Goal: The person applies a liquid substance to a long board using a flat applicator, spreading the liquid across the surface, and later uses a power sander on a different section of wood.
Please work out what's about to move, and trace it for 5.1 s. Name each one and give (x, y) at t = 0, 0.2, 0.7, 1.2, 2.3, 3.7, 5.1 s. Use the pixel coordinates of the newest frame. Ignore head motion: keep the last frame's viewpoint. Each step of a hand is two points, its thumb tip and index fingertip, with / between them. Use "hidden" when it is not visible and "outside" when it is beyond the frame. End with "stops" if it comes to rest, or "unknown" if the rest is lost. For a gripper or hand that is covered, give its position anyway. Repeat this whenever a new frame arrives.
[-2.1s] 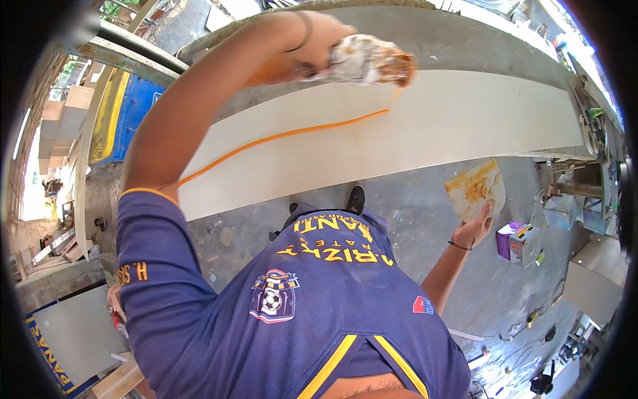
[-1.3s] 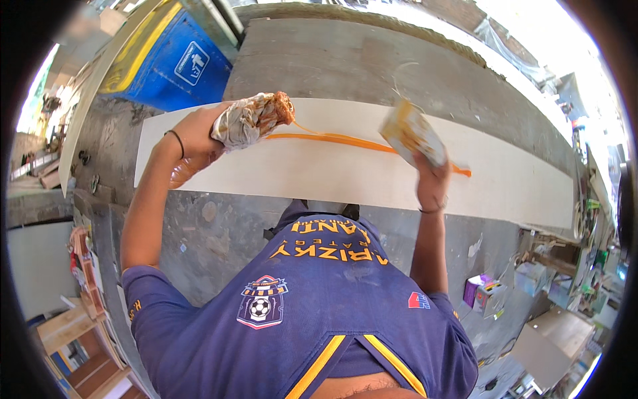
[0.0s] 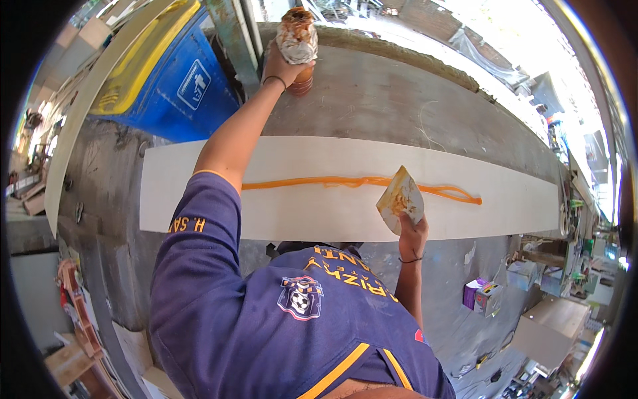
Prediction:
flat white glue spreader: (401, 200) (396, 191) (386, 175) (322, 153) (241, 182) (184, 181) (198, 144)
left hand: (315, 63)/(284, 36) (304, 74)/(268, 47) outside/(146, 397) outside/(88, 379) (159, 216)/(161, 219) stops
right hand: (403, 213)/(407, 202) (401, 201)/(407, 188) (401, 169)/(400, 155) (338, 169)/(342, 144) (248, 170)/(237, 165) (188, 177)/(185, 163) (203, 139)/(205, 126)

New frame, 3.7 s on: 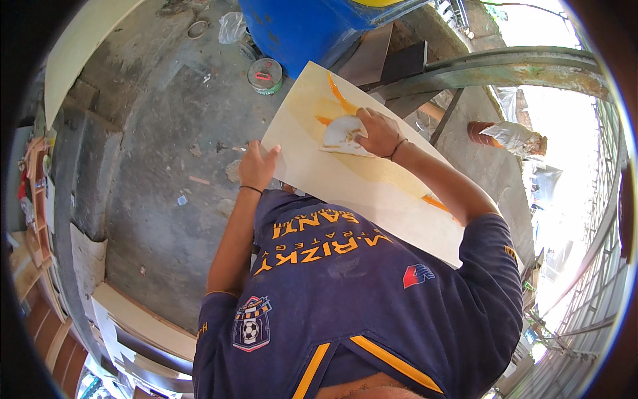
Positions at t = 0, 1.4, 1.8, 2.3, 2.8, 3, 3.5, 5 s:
flat white glue spreader: (346, 136) (374, 103) (391, 166) (405, 171) (424, 178) (429, 127) (450, 140) (490, 182)
left hand: (278, 148)/(261, 145) (277, 147)/(262, 143) (269, 159)/(253, 155) (305, 175)/(300, 171) (314, 187)/(309, 182) (316, 184)/(311, 181) (312, 184)/(306, 184) (302, 178)/(278, 185)
right hand: (358, 136)/(359, 117) (387, 106)/(396, 95) (403, 167)/(404, 151) (416, 173)/(417, 157) (433, 177)/(433, 160) (440, 133)/(444, 119) (457, 145)/(463, 135) (490, 188)/(500, 184)

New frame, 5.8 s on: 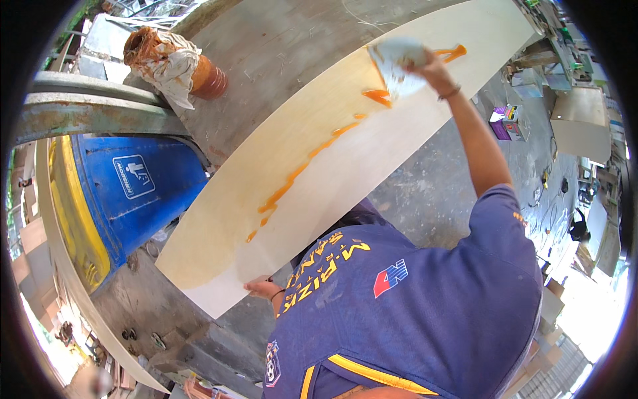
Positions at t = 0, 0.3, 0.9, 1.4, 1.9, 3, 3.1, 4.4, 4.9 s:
flat white glue spreader: (399, 66) (423, 62) (394, 14) (405, 94) (399, 116) (323, 130) (314, 136) (163, 292) (187, 280)
left hand: (241, 285)/(251, 286) (241, 284)/(252, 289) (241, 285)/(252, 281) (243, 283)/(249, 273) (246, 275)/(253, 269) (213, 306)/(215, 298) (214, 306)/(215, 297) (221, 300)/(218, 289) (221, 294)/(221, 290)
right hand: (405, 68)/(403, 53) (430, 68)/(434, 51) (398, 17)/(404, 3) (418, 93)/(422, 72) (413, 117)/(406, 106) (329, 140)/(320, 126) (322, 146)/(312, 132) (177, 289)/(169, 283) (204, 286)/(193, 275)

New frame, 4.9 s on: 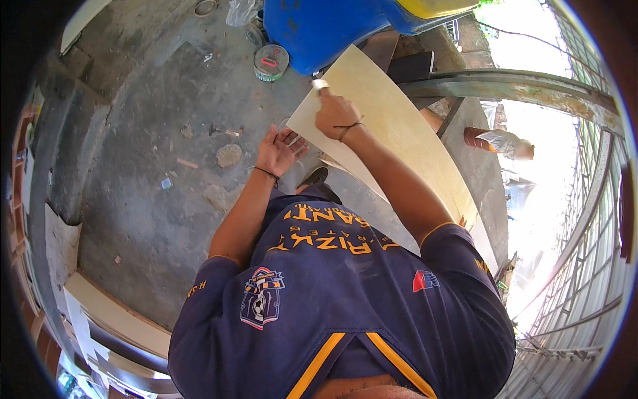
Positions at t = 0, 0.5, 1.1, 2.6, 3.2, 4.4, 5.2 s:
flat white glue spreader: (321, 87) (311, 114) (352, 112) (383, 161) (373, 224) (418, 210) (449, 219)
left hand: (272, 126)/(290, 129) (268, 130)/(288, 135) (221, 205)/(236, 213) (255, 216)/(268, 220) (281, 243)/(289, 246) (310, 279)/(316, 279) (346, 280)/(347, 281)
right hand: (322, 113)/(325, 96) (321, 133)/(311, 112) (360, 138)/(356, 122) (390, 182)/(381, 166) (390, 227)/(378, 217) (424, 222)/(414, 213) (449, 231)/(443, 220)

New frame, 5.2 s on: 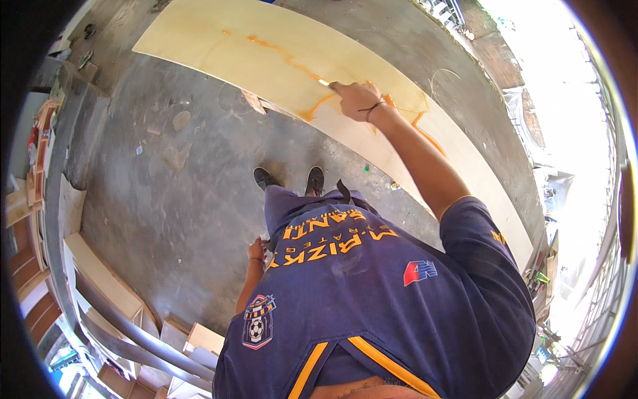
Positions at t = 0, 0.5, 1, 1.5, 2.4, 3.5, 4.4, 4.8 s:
flat white glue spreader: (327, 85) (331, 123) (348, 167) (370, 183) (307, 87) (282, 46) (362, 102) (398, 115)
left hand: (259, 232)/(267, 238) (259, 221)/(268, 226) (261, 220)/(267, 226) (260, 202)/(266, 211) (246, 214)/(254, 218) (217, 183)/(226, 187) (235, 193)/(243, 198) (259, 207)/(264, 212)
right hand: (340, 107)/(321, 92) (349, 142)/(330, 130) (371, 179)/(354, 167) (398, 195)/(382, 181) (335, 95)/(305, 84) (283, 64)/(283, 61) (385, 114)/(357, 111) (407, 133)/(398, 124)

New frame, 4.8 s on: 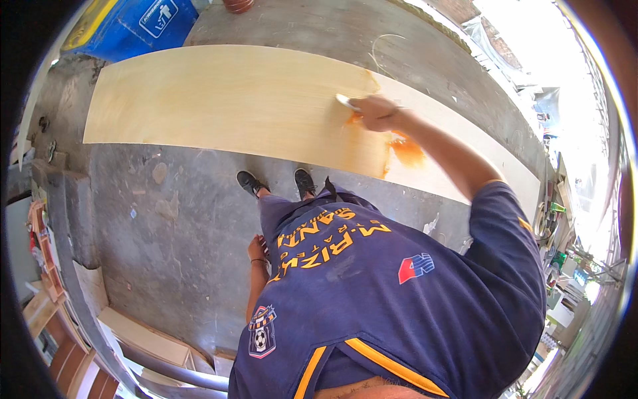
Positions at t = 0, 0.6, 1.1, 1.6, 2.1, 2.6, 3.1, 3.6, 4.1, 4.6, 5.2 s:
flat white glue spreader: (348, 103) (362, 125) (418, 157) (419, 162) (463, 156) (457, 137) (406, 136) (384, 124) (362, 55) (390, 99) (415, 120)
left hand: (255, 233)/(262, 235) (258, 234)/(266, 235) (269, 251)/(275, 249) (320, 263)/(325, 262) (322, 239)/(321, 240) (339, 232)/(338, 232) (320, 224)/(321, 227) (323, 222)/(328, 226) (321, 222)/(325, 225) (323, 227)/(325, 230) (328, 225)/(328, 229)
right hand: (364, 119)/(352, 112) (373, 133)/(351, 135) (431, 171)/(417, 160) (426, 175)/(415, 167) (472, 164)/(464, 156) (468, 155)/(466, 134) (424, 131)/(417, 128) (392, 118)/(387, 104) (375, 52)/(374, 42) (401, 98)/(399, 83) (425, 114)/(422, 101)

